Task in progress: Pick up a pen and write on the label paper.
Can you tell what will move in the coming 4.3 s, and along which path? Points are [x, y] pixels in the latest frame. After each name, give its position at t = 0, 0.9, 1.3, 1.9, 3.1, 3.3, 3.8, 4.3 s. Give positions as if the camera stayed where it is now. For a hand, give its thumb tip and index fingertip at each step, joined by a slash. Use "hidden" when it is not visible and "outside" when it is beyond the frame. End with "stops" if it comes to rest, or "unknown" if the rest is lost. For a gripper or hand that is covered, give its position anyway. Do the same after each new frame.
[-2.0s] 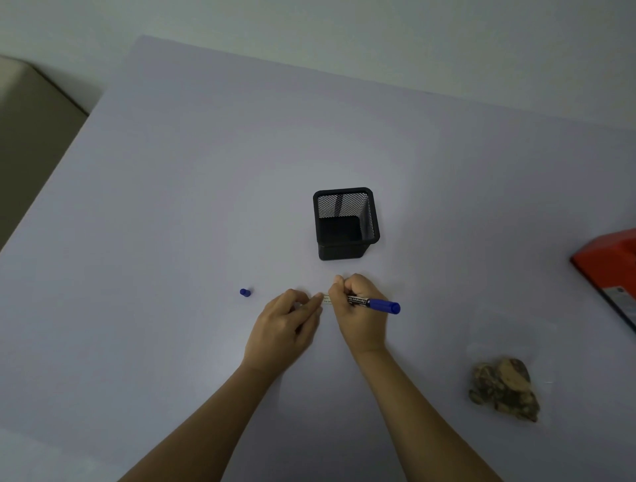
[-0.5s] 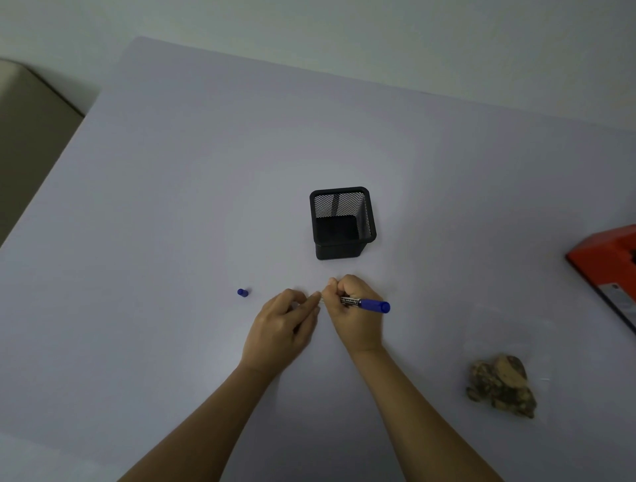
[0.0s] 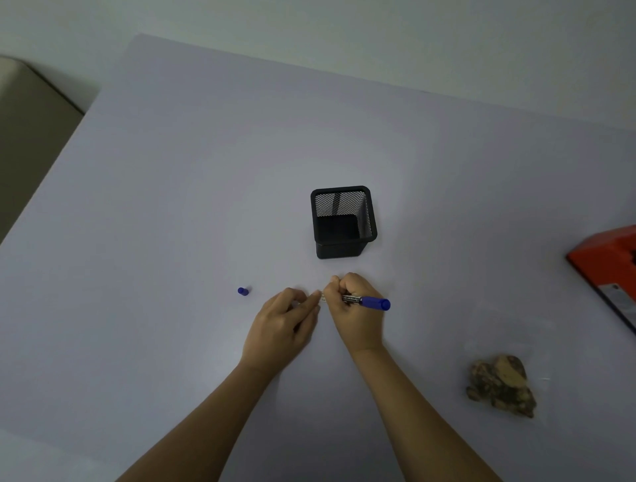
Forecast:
blue marker pen: [359, 300] [361, 300] [361, 297] [425, 305] [415, 314] [415, 315] [403, 313] [408, 283]
small blue pen cap: [242, 291] [242, 291] [242, 291] [242, 291] [330, 317] [342, 315] [353, 315] [352, 286]
left hand: [314, 306]/[316, 293] [315, 307]/[316, 292] [315, 307]/[316, 293] [314, 305]/[316, 290] [321, 313]/[333, 309] [331, 310]/[342, 307] [345, 306]/[353, 308] [340, 277]/[353, 279]
right hand: [335, 278]/[340, 300] [337, 278]/[341, 299] [338, 277]/[341, 298] [382, 271]/[380, 294] [394, 290]/[385, 302] [394, 291]/[385, 304] [376, 298]/[381, 310] [425, 269]/[416, 262]

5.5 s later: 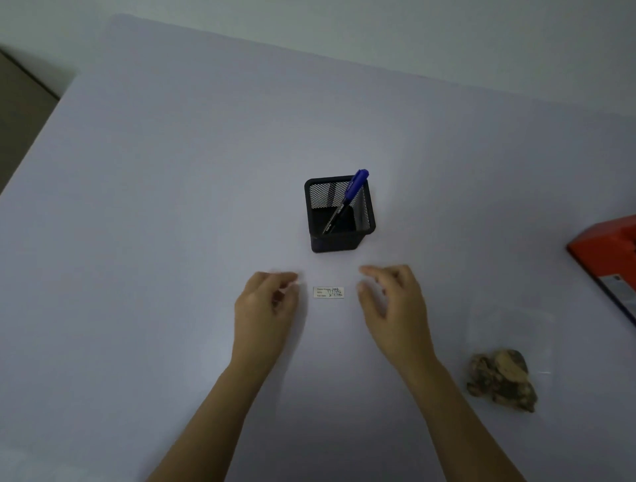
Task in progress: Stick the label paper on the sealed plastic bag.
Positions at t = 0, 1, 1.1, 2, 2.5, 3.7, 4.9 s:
small white label: [329, 292] [338, 302] [342, 300] hidden outside [507, 335] [519, 338]
white label backing strip: hidden hidden hidden hidden [554, 438] [340, 296] [340, 296]
left hand: [295, 286]/[296, 272] [318, 294]/[318, 294] [323, 290]/[321, 291] outside [480, 412]/[458, 395] [469, 320]/[476, 327] [494, 326]/[491, 327]
right hand: [357, 284]/[362, 264] [339, 303]/[340, 296] [347, 302]/[346, 296] unknown

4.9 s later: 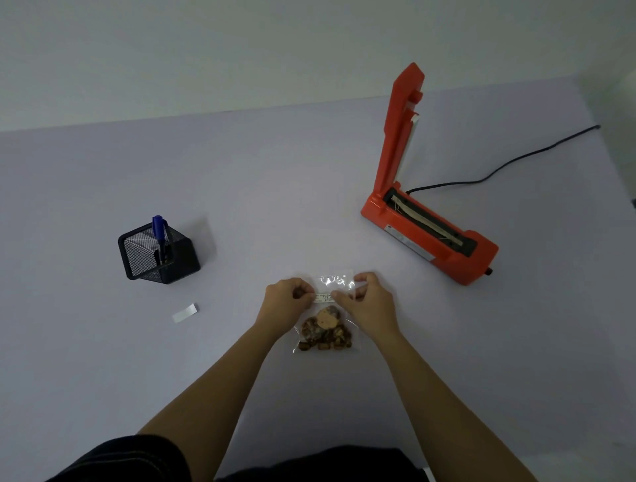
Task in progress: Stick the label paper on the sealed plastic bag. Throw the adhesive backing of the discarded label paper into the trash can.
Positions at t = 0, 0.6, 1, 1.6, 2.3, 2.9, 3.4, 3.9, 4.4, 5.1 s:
small white label: [324, 297] [325, 299] [323, 298] [322, 299] [325, 299] [324, 298] [325, 300] [316, 277] [274, 128] [277, 123]
clear plastic bag of dried slices: [326, 318] [326, 318] [326, 318] [326, 318] [326, 318] [326, 318] [326, 318] [318, 293] [279, 149] [279, 139]
left hand: [311, 294]/[312, 295] [311, 296]/[313, 296] [300, 308]/[306, 295] [286, 330]/[318, 301] [289, 322]/[311, 287] [297, 320]/[311, 282] [277, 319]/[282, 281] [296, 292]/[280, 280] [257, 148]/[242, 144] [260, 146]/[238, 138]
right hand: [332, 292]/[352, 280] [336, 295]/[354, 275] [335, 311]/[338, 299] [324, 322]/[333, 299] [328, 319]/[340, 296] [326, 320]/[335, 285] [341, 308]/[352, 279] [318, 302]/[345, 270] [280, 154]/[304, 130] [283, 148]/[308, 130]

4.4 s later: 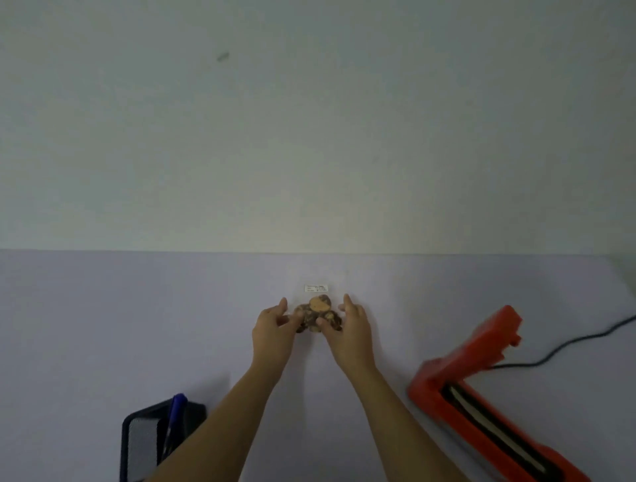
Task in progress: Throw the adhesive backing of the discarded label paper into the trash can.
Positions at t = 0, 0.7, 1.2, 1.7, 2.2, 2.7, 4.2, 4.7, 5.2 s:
blue marker pen: [173, 425] [173, 425] [173, 425] [243, 289] [273, 244] [262, 252] stops
small white label: [317, 288] [317, 274] stops
clear plastic bag of dried slices: [318, 305] [317, 292] stops
black mesh pen holder: [159, 439] [159, 439] [170, 435] [242, 300] [269, 256] [262, 256] stops
left hand: [298, 311]/[281, 299] [300, 305]/[277, 290] [199, 438]/[151, 394] [264, 301]/[229, 268] [290, 249]/[254, 232] [223, 374]/[219, 351] outside outside outside
right hand: [321, 319]/[347, 292] [323, 308]/[350, 289] [299, 378]/[310, 353] [298, 377]/[310, 347] [300, 379]/[312, 347] [284, 412]/[292, 380] outside/[235, 475] outside/[228, 477] outside

